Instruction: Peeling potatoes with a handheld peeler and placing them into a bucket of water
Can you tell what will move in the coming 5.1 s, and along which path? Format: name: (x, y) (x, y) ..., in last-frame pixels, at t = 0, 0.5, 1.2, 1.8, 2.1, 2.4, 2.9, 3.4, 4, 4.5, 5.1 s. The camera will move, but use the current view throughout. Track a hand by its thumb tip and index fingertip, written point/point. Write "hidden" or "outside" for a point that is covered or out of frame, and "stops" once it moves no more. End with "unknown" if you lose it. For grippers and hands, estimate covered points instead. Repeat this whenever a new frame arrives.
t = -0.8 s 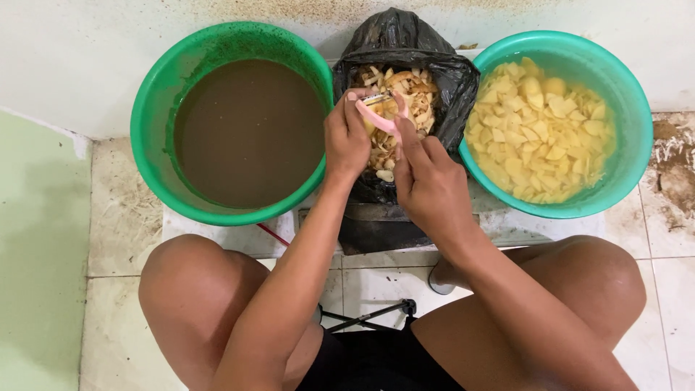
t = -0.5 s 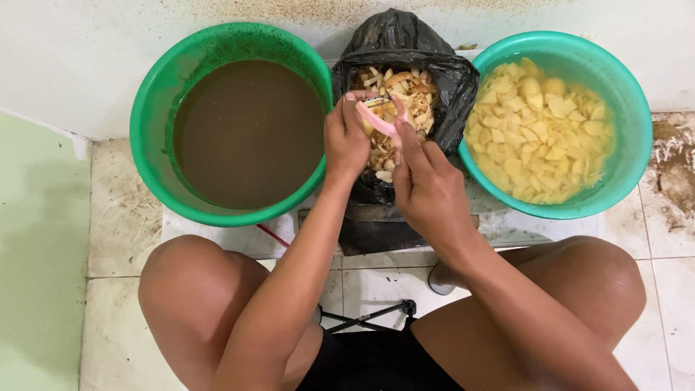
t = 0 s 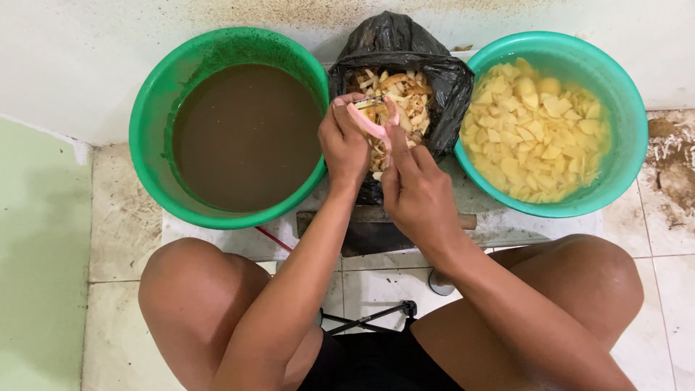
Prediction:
pink Y-shaped peeler: (380, 127) (374, 130) (376, 132) (373, 130) (370, 130) (370, 130) (368, 132) (368, 130) (367, 135) (366, 137) (380, 123)
partly peeled yellow potato: (364, 114) (359, 109) (362, 111) (357, 108) (356, 108) (356, 109) (356, 110) (355, 108) (354, 109) (350, 107) (363, 113)
left hand: (337, 104)/(365, 100) (335, 99)/(360, 94) (333, 102)/(363, 97) (334, 105)/(365, 105) (330, 104)/(357, 108) (331, 106)/(361, 110) (331, 111)/(359, 113) (328, 102)/(356, 110) (334, 96)/(359, 105) (324, 90)/(351, 101) (345, 97)/(357, 88)
right hand: (393, 161)/(387, 122) (388, 165)/(385, 126) (389, 163)/(382, 124) (389, 161)/(381, 122) (388, 159)/(381, 124) (386, 162)/(381, 125) (385, 164)/(379, 126) (384, 163)/(378, 124) (384, 168)/(377, 130) (383, 168)/(376, 131) (396, 150)/(388, 116)

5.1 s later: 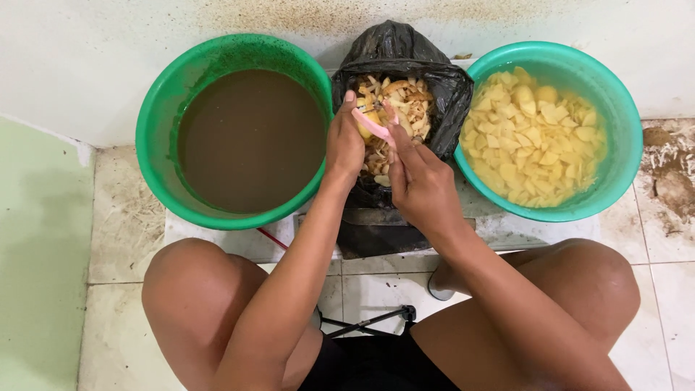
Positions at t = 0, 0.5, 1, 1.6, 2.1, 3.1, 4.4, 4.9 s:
pink Y-shaped peeler: (383, 128) (383, 145) (410, 126) (384, 128) (378, 137) (404, 122) (429, 103) (421, 104)
partly peeled yellow potato: (366, 118) (332, 102) (354, 112) (363, 116) (353, 113) (356, 117) (366, 123) (364, 114)
left hand: (349, 103)/(360, 94) (306, 78)/(338, 82) (334, 88)/(362, 94) (339, 93)/(368, 99) (328, 91)/(362, 98) (339, 85)/(369, 96) (352, 95)/(379, 107) (345, 89)/(378, 92)
right hand: (399, 155)/(391, 121) (400, 168)/(392, 138) (422, 151)/(417, 117) (400, 152)/(388, 124) (391, 164)/(383, 132) (420, 150)/(407, 121) (433, 134)/(440, 105) (426, 131)/(437, 101)

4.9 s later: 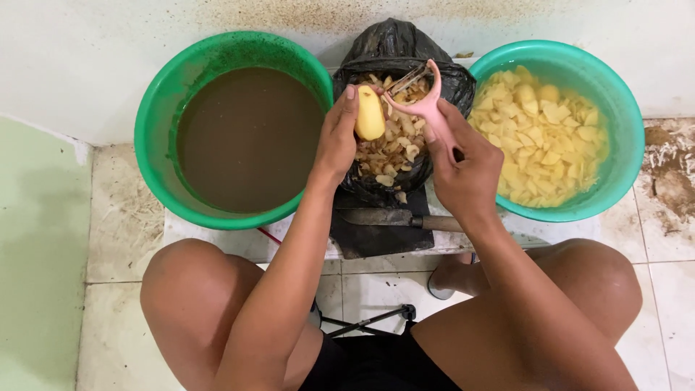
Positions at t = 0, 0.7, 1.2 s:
pink Y-shaped peeler: (426, 103) (404, 121) (394, 127)
right hand: (431, 130)/(442, 100) (416, 144)/(415, 115) (408, 153)/(406, 116)

